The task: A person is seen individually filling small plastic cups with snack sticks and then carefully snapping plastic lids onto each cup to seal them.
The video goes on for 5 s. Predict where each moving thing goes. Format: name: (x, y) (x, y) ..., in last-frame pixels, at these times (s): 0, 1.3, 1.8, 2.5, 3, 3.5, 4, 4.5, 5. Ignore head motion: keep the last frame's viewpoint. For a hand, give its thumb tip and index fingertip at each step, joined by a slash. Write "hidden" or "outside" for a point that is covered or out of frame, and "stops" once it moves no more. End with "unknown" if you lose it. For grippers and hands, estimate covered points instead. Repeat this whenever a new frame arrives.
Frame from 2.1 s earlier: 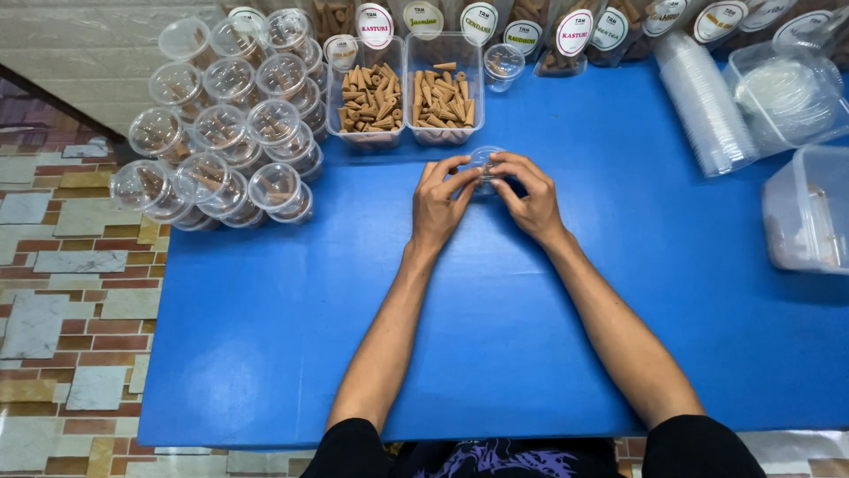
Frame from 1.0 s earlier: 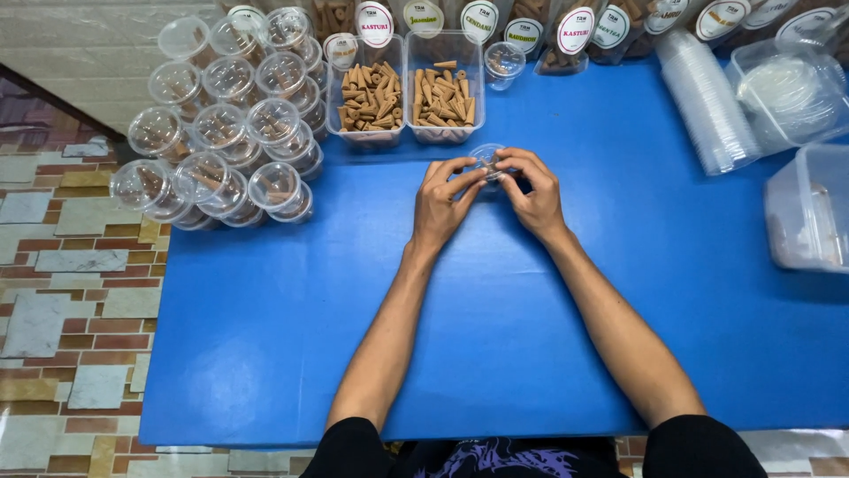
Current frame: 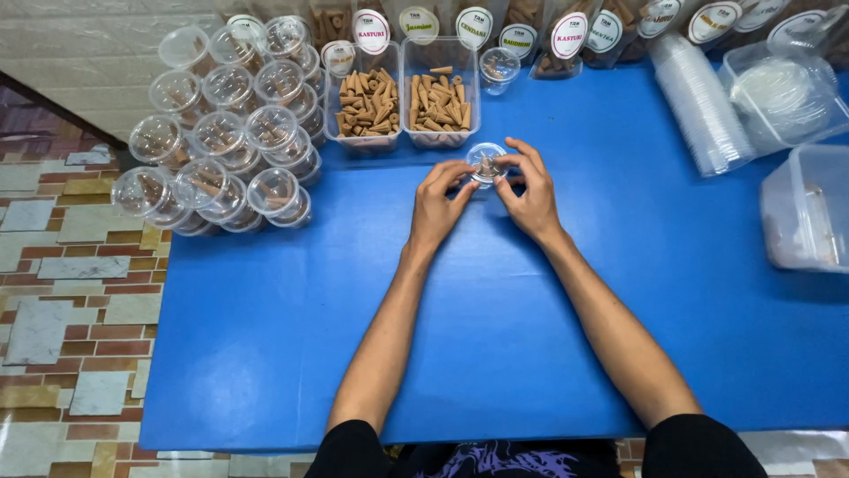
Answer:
small clear lidded cup with brown cones: (486, 165) (540, 72) stops
small clear plastic cup: hidden hidden hidden hidden (750, 172) (702, 174) (485, 173) (446, 166) (446, 167)
left hand: (478, 183)/(476, 168) (542, 113)/(545, 72) (589, 135)/(590, 102) (705, 184)/(749, 159) (712, 183)/(747, 153) (684, 203)/(696, 158) (475, 192)/(473, 159) (446, 183)/(433, 154) (447, 184)/(431, 154)
right hand: (497, 176)/(499, 160) (548, 115)/(559, 69) (635, 143)/(634, 124) (718, 175)/(725, 167) (720, 182)/(729, 185) (675, 193)/(689, 193) (474, 190)/(481, 182) (438, 184)/(448, 171) (433, 182)/(452, 159)

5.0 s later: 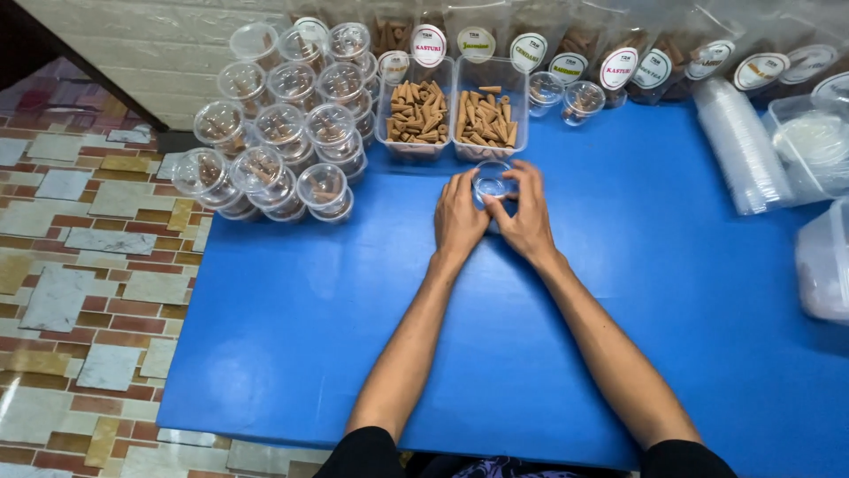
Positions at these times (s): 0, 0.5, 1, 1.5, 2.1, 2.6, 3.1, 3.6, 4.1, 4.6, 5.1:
right hand: (482, 196)/(503, 177) (508, 97)/(509, 93) (501, 89)/(503, 92) (501, 108)/(492, 97) (487, 180)/(480, 169) (485, 184)/(479, 170) (508, 78)/(501, 78) (495, 99)/(497, 84) (497, 90)/(494, 88) (501, 178)/(490, 176) (494, 180)/(481, 162)

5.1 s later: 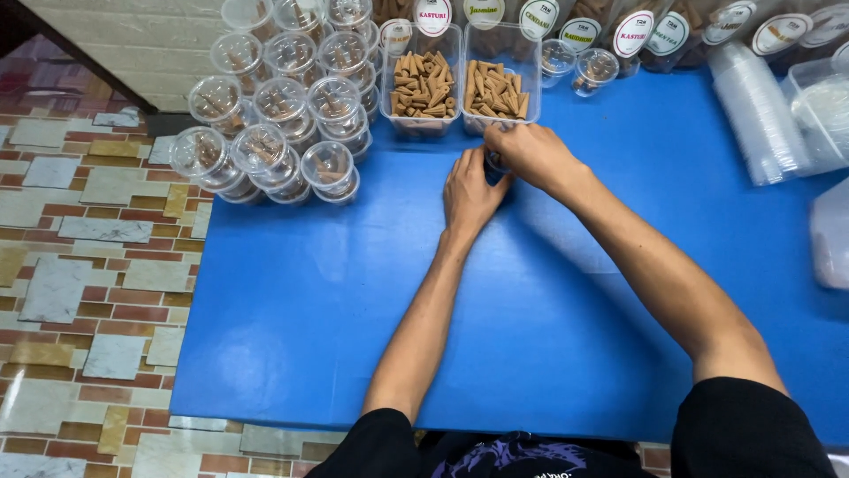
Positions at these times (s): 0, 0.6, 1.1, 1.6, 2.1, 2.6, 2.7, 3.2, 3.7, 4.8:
brown cone stick: hidden hidden hidden hidden (488, 27) (513, 149) stops
right hand: (507, 156)/(493, 137) (506, 120)/(503, 113) (474, 61)/(472, 55) (472, 59)/(471, 61) (489, 34)/(491, 28) (520, 150)/(518, 139) (512, 154)/(515, 137) (507, 156)/(504, 137) (503, 58)/(494, 55) (498, 64)/(488, 51)

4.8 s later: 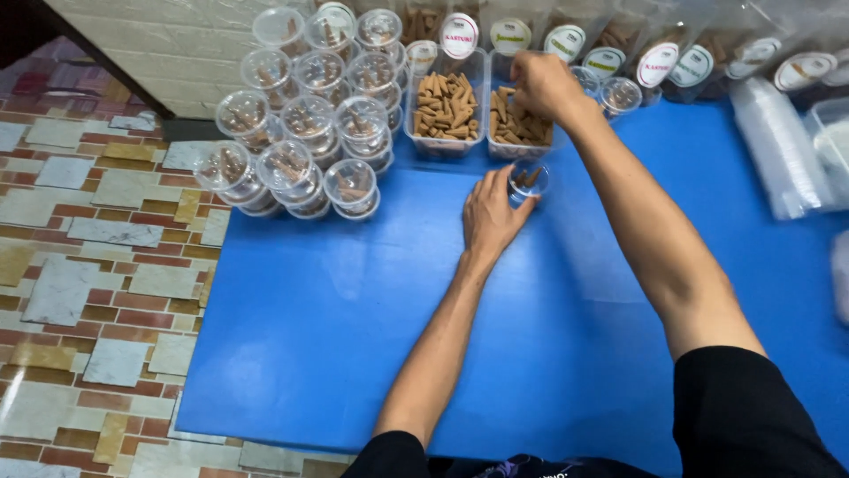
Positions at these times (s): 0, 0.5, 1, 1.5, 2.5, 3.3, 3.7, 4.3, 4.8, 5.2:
small clear plastic cup: (528, 181) (520, 184) (522, 182) (528, 182) (598, 199) (759, 196) (767, 198) (767, 196) (762, 195) (748, 195)
brown cone stick: hidden (533, 181) (534, 180) (535, 179) (611, 199) (768, 203) (777, 203) (776, 199) (773, 199) (757, 199)
left hand: (535, 197)/(512, 164) (533, 202)/(513, 168) (534, 203)/(514, 169) (537, 203)/(515, 169) (600, 222)/(589, 187) (759, 220)/(756, 181) (759, 221)/(756, 182) (763, 217)/(758, 180) (759, 216)/(754, 179) (744, 215)/(740, 178)
right hand: (526, 90)/(516, 77) (541, 186)/(547, 180) (537, 188)/(545, 179) (564, 178)/(559, 169) (607, 225)/(622, 190) (751, 228)/(776, 202) outside outside outside outside

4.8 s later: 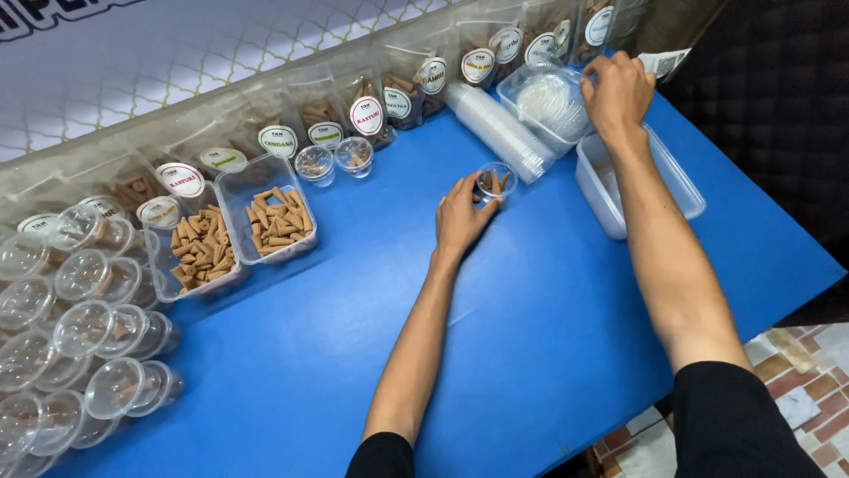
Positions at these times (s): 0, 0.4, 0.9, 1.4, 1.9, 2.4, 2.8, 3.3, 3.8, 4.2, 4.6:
small clear plastic cup: (494, 183) (486, 188) (365, 248) (334, 260) (319, 274) stops
clear round plastic lid: (584, 90) (577, 84) (381, 212) (360, 235) (355, 260) (353, 290) (349, 284) (352, 290) (351, 290) (350, 284) (355, 290)
brown cone stick: (505, 181) (496, 186) (374, 242) (344, 254) (340, 257) stops
left hand: (502, 201)/(484, 172) (494, 205)/(475, 176) (377, 266)/(349, 239) (350, 279)/(314, 255) (339, 282)/(307, 268) (343, 283)/(341, 279) (336, 282)/(328, 278) (341, 282)/(340, 277) (337, 282)/(334, 278) (339, 283)/(333, 277) (343, 283)/(343, 278)
right hand: (584, 79)/(588, 71) (600, 82)/(593, 80) (398, 212)/(397, 209) (377, 233)/(375, 229) (369, 249)/(363, 246) (353, 272)/(346, 269) (359, 260)/(348, 258) (351, 272)/(346, 268) (349, 272)/(342, 265) (355, 264)/(348, 261) (356, 271)/(348, 266)

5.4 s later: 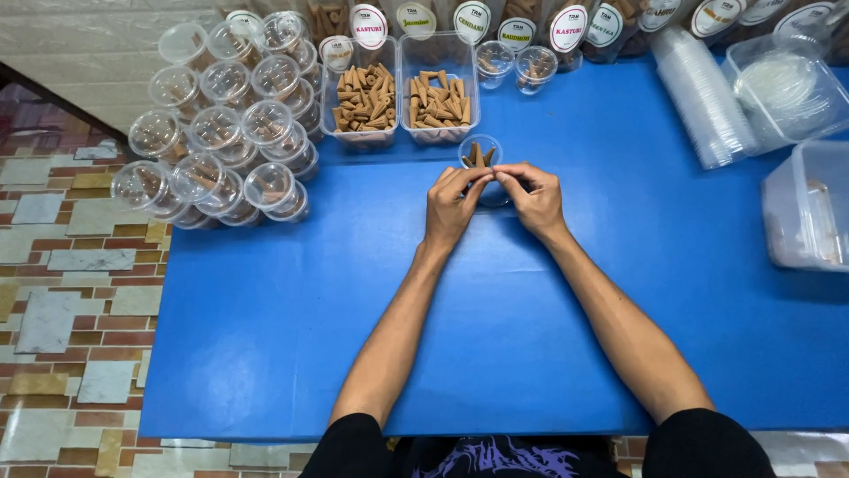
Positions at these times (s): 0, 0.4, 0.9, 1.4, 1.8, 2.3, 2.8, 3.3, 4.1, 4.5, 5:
small clear plastic cup: (480, 154) (479, 156) (480, 158) (497, 174) (495, 173) (492, 176) (491, 172) (490, 169) (484, 167) (488, 170) (496, 177)
clear round plastic lid: (494, 191) (509, 163) (523, 160) (501, 170) (497, 169) (494, 172) (492, 168) (491, 165) (485, 165) (489, 168) (496, 175)
left hand: (491, 176)/(493, 170) (480, 168)/(470, 154) (486, 176)/(464, 138) (500, 193)/(483, 142) (496, 196)/(484, 149) (488, 191)/(482, 153) (489, 187)/(481, 150) (491, 186)/(480, 148) (478, 173)/(470, 142) (480, 177)/(474, 145) (485, 185)/(484, 151)
right hand: (497, 172)/(493, 165) (531, 150)/(527, 143) (544, 145)/(547, 126) (512, 157)/(501, 141) (491, 175)/(485, 157) (488, 185)/(479, 167) (488, 182)/(481, 164) (493, 176)/(486, 161) (499, 179)/(504, 136) (507, 174)/(509, 137) (514, 163)/(506, 139)

